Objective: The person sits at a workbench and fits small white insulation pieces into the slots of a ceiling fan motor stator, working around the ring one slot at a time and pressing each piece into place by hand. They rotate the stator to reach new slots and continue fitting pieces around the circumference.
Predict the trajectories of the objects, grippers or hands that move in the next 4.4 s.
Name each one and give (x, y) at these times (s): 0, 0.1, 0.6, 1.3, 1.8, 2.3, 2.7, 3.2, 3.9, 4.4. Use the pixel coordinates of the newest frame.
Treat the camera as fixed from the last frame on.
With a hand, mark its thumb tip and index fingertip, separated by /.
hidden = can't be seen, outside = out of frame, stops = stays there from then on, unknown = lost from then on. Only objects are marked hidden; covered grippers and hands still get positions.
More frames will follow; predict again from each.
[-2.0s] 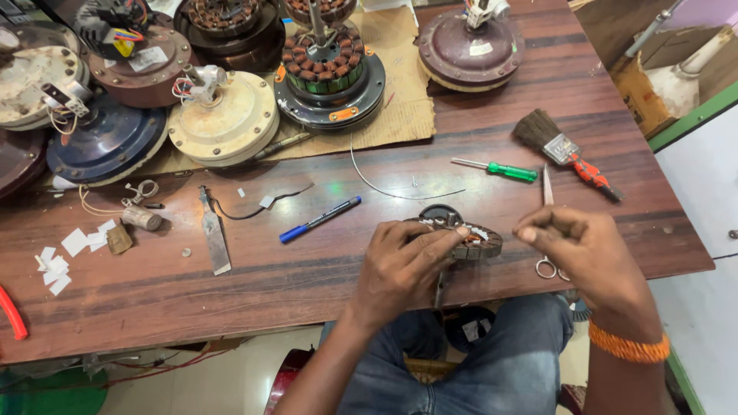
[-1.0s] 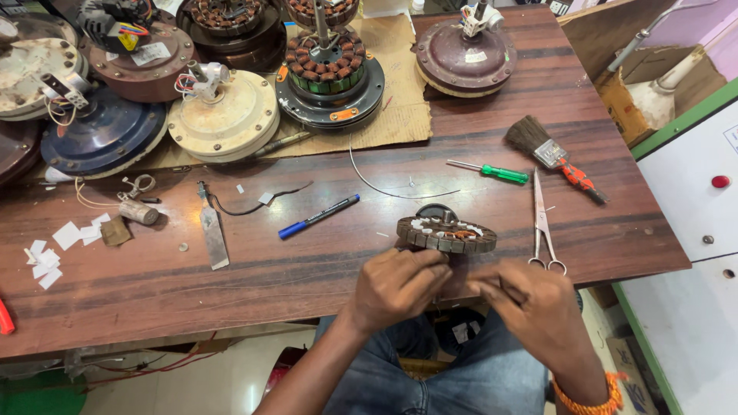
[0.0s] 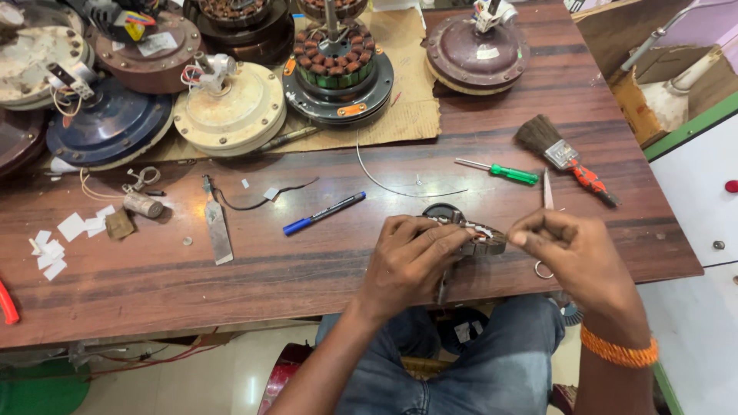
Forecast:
ceiling fan motor stator with shaft: (458, 237) (459, 237) (459, 238) (453, 221) (452, 221) (457, 224) (460, 226) (459, 225) stops
left hand: (455, 258)/(467, 231) (456, 257)/(469, 230) (465, 274)/(474, 234) (444, 264)/(452, 252) (449, 245)/(446, 250) (466, 251)/(473, 226) (457, 248)/(473, 219) (458, 242)/(468, 215) (456, 244)/(465, 218) (439, 235)/(466, 215)
right hand: (514, 239)/(512, 238) (511, 253)/(507, 249) (461, 277)/(463, 269) (471, 276)/(475, 265) (452, 211)/(462, 204) (512, 213)/(511, 216) (500, 251)/(502, 253) (476, 257)/(483, 246) (455, 277)/(459, 264) (447, 269)/(449, 259)

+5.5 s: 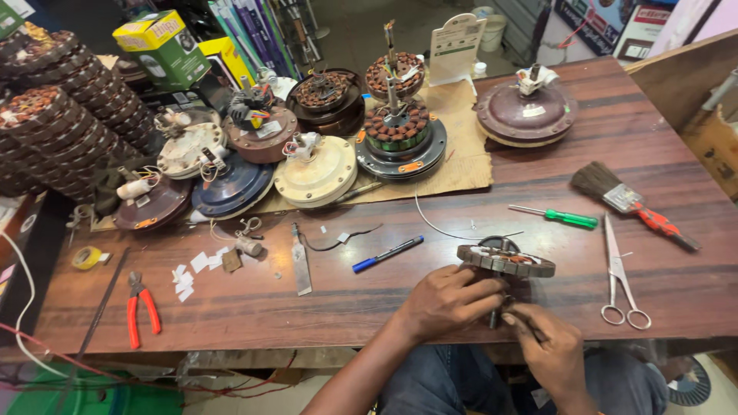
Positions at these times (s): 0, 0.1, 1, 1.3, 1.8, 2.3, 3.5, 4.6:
left hand: (485, 313)/(494, 298) (484, 308)/(491, 292) (485, 296)/(487, 289) (483, 300)/(483, 292) (500, 291)/(496, 287) (497, 278)/(500, 277) (505, 281)/(516, 258) (498, 274)/(512, 259)
right hand: (510, 317)/(513, 307) (509, 318)/(514, 306) (508, 319)/(512, 306) (512, 318)/(517, 306) (515, 262)/(529, 256) (518, 235)/(523, 234) (543, 305)/(544, 307) (496, 319)/(493, 312)

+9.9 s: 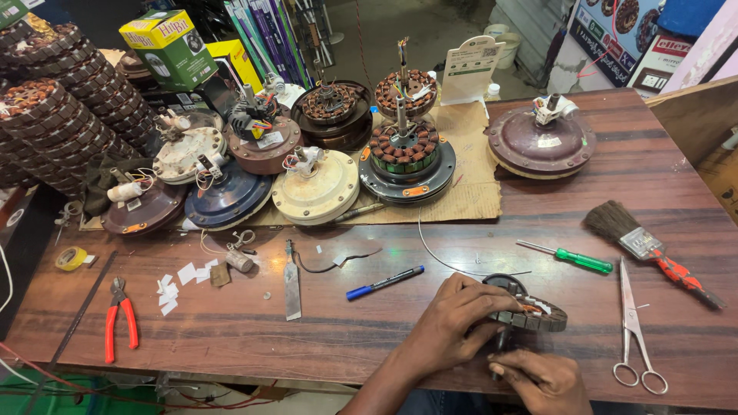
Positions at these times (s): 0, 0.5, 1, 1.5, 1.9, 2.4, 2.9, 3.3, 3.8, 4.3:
left hand: (499, 331)/(516, 305) (497, 331)/(517, 304) (499, 330)/(518, 304) (500, 328)/(517, 301) (500, 328)/(517, 300) (499, 329)/(519, 301) (500, 327)/(519, 301) (494, 324)/(511, 300) (491, 323)/(510, 300) (489, 318)/(508, 295)
right hand: (497, 369)/(495, 357) (496, 369)/(493, 355) (496, 361)/(496, 350) (497, 364)/(493, 354) (501, 356)/(501, 347) (510, 359)/(497, 345) (509, 355)/(498, 338) (507, 357)/(491, 338) (504, 355)/(490, 337) (506, 351)/(490, 333)

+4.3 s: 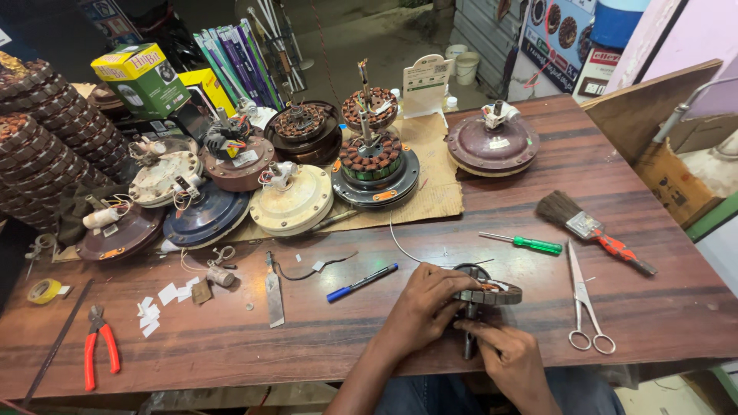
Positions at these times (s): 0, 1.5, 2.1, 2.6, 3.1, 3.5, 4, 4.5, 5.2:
left hand: (459, 305)/(472, 282) (470, 349)/(484, 329) (485, 319)/(489, 314) (487, 321)/(479, 312) (481, 312)/(492, 287) (474, 306)/(494, 285) (475, 333)/(475, 322) (479, 308)/(481, 310) (478, 314)/(482, 284)
right hand: (481, 338)/(465, 322) (515, 351)/(514, 340) (506, 269)/(508, 266) (547, 275)/(546, 274) (547, 339)/(542, 336) (481, 350)/(474, 344) (510, 340)/(508, 332) (510, 269)/(509, 273) (522, 327)/(520, 326)

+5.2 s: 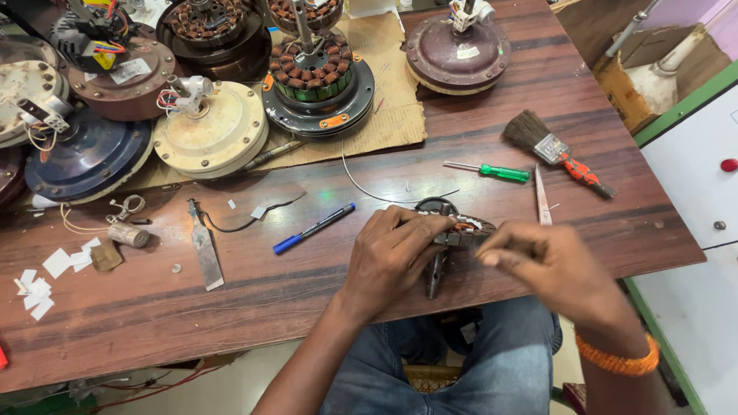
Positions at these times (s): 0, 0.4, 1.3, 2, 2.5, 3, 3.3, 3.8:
left hand: (442, 250)/(448, 219) (450, 296)/(459, 262) (436, 236)/(409, 218) (443, 244)/(451, 199) (446, 293)/(445, 269) (442, 269)/(440, 254) (435, 242)/(441, 237) (438, 244)/(431, 233)
right hand: (486, 259)/(483, 257) (455, 292)/(452, 283) (475, 194)/(476, 196) (480, 253)/(482, 251) (465, 287)/(462, 278) (469, 279)/(473, 270) (453, 203)/(456, 199) (510, 197)/(509, 196)

